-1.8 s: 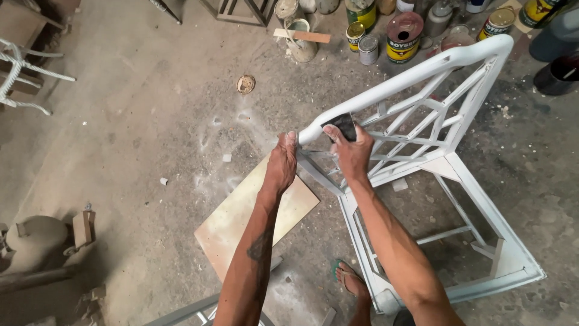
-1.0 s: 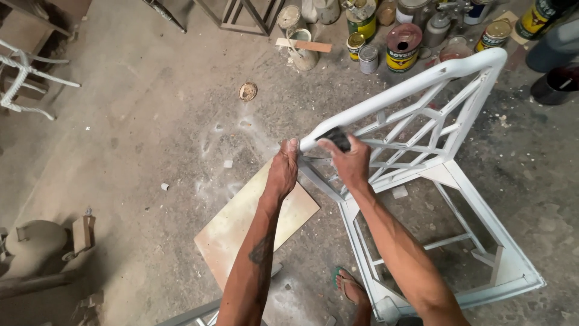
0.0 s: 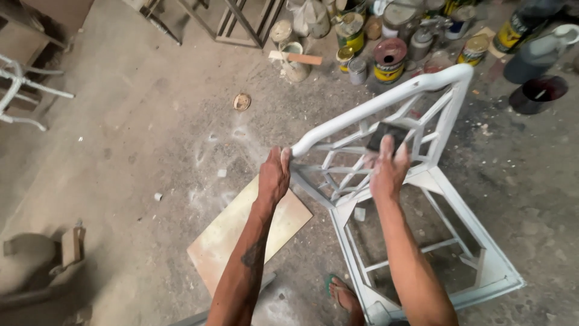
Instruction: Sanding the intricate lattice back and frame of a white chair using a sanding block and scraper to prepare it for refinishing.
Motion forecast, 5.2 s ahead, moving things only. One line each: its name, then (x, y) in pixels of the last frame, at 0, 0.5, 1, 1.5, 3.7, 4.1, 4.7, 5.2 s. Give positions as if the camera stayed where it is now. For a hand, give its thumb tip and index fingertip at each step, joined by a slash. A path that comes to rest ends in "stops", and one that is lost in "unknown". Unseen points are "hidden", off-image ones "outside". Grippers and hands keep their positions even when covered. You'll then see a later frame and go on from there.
white lattice-back chair: (394, 181) (391, 181) (393, 179) (391, 181) hidden (359, 219) stops
black sandpaper piece: (387, 138) (381, 229) (393, 217) (449, 201) hidden hidden outside outside
left hand: (291, 150)/(284, 150) (405, 96)/(386, 100) (454, 74)/(438, 76) (421, 95)/(406, 86) unknown
right hand: (386, 137)/(381, 144) (385, 230)/(390, 225) (399, 217)/(406, 214) (453, 203)/(452, 200) (350, 165)/(356, 162) unknown

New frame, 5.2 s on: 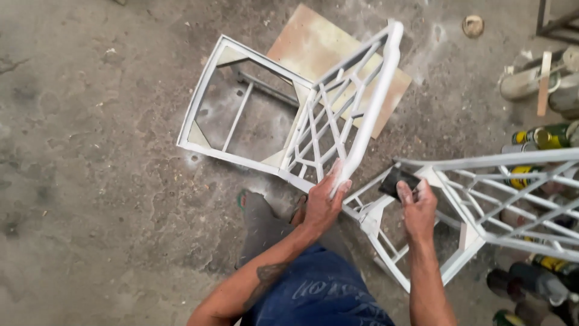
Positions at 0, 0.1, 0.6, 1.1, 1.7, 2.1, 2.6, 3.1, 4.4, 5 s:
black sandpaper piece: (398, 184) (401, 184) (368, 220) (330, 228) (289, 201) (295, 169) (306, 179) (309, 178) (317, 188) (315, 182)
left hand: (349, 186)/(343, 164) (346, 194)/(340, 173) (309, 200)/(316, 179) (306, 200)/(314, 182) (285, 208)/(294, 180) (295, 171)/(303, 169) (304, 180)/(312, 176) (308, 176)/(313, 176) (316, 191)/(320, 181) (314, 183)/(319, 177)
right hand: (400, 183)/(402, 186) (403, 180)/(405, 183) (372, 222)/(375, 222) (332, 228)/(334, 229) (285, 204)/(290, 205) (325, 179)/(328, 179) (360, 128)/(368, 127) (351, 118)/(363, 120) (345, 112)/(360, 116) (346, 111)/(361, 116)

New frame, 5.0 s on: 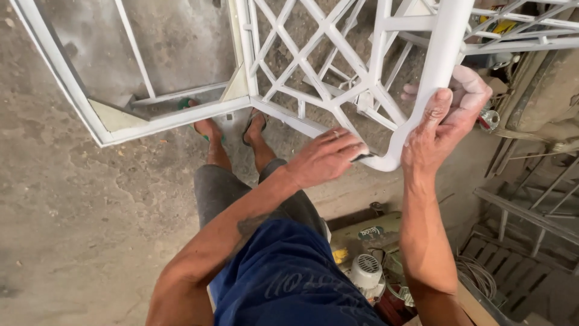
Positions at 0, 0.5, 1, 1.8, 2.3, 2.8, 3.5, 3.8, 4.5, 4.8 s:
black sandpaper piece: (361, 157) (346, 148) (344, 148) (347, 147) (341, 143) (344, 146) (341, 135) (341, 136) (339, 131) (319, 122)
left hand: (356, 155)/(365, 152) (340, 150)/(350, 144) (325, 153)/(344, 141) (329, 155)/(346, 138) (318, 149)/(339, 137) (325, 150)/(346, 134) (319, 144)/(344, 137) (323, 146)/(345, 133) (330, 143)/(340, 128) (302, 136)/(323, 120)
right hand: (445, 94)/(452, 76) (445, 95)/(452, 77) (443, 93)/(451, 76) (449, 89)/(454, 72) (449, 88)/(453, 72) (449, 83)/(451, 69) (449, 78)/(449, 69) stops

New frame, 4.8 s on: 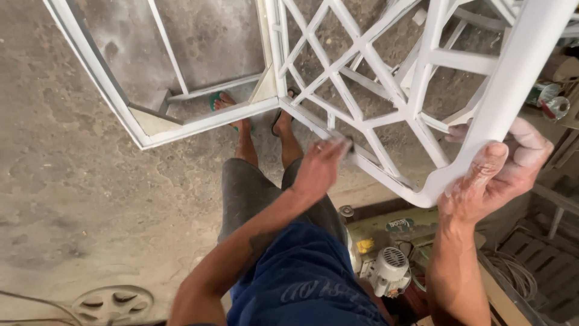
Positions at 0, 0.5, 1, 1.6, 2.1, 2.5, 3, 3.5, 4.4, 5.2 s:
black sandpaper piece: (347, 146) (316, 141) (309, 158) (329, 138) (342, 124) (343, 125) (345, 126) (345, 125) (359, 156) (346, 178)
left hand: (329, 159)/(352, 145) (310, 147)/(324, 134) (304, 164)/(320, 146) (328, 181)/(329, 164) (321, 135)/(314, 118) (317, 126)/(317, 111) (315, 125)/(316, 111) (315, 125)/(316, 111) (342, 167)/(337, 148) (325, 154)/(318, 135)
right hand: (497, 149)/(497, 136) (497, 151)/(500, 138) (513, 173)/(497, 141) (364, 163)/(365, 163) (331, 134)/(342, 111) (331, 133)/(338, 119) (329, 128)/(340, 120) (338, 134)/(345, 122) (357, 156)/(359, 147) (341, 179)/(336, 173)

